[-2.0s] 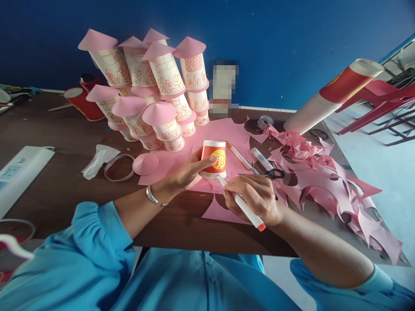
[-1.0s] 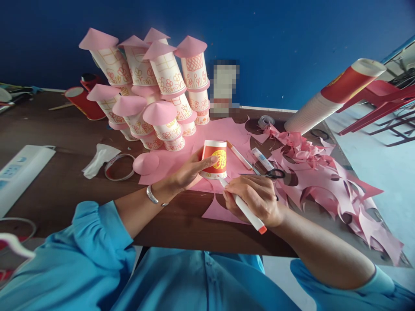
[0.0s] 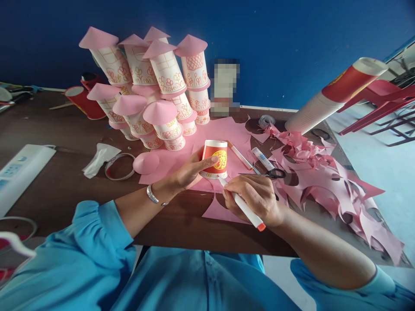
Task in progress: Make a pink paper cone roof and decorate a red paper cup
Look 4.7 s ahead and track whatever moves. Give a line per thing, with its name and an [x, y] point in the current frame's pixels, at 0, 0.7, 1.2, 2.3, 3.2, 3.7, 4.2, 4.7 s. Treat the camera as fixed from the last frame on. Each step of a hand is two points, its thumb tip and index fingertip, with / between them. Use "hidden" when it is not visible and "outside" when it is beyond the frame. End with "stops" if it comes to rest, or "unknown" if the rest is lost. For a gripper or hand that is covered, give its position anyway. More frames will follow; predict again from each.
left hand: [215, 157]/[221, 145] [218, 157]/[223, 147] [216, 156]/[223, 150] [220, 157]/[222, 154] [224, 159]/[229, 147] [223, 158]/[228, 149] [217, 153]/[221, 151] [217, 153]/[225, 148]

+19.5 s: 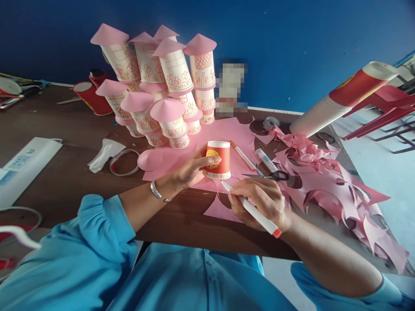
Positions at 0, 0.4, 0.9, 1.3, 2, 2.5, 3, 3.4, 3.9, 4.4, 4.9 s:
white marker with orange-red end: [251, 209] [248, 212] [246, 207] [247, 206] [246, 206] [246, 205] [244, 203] [247, 204] stops

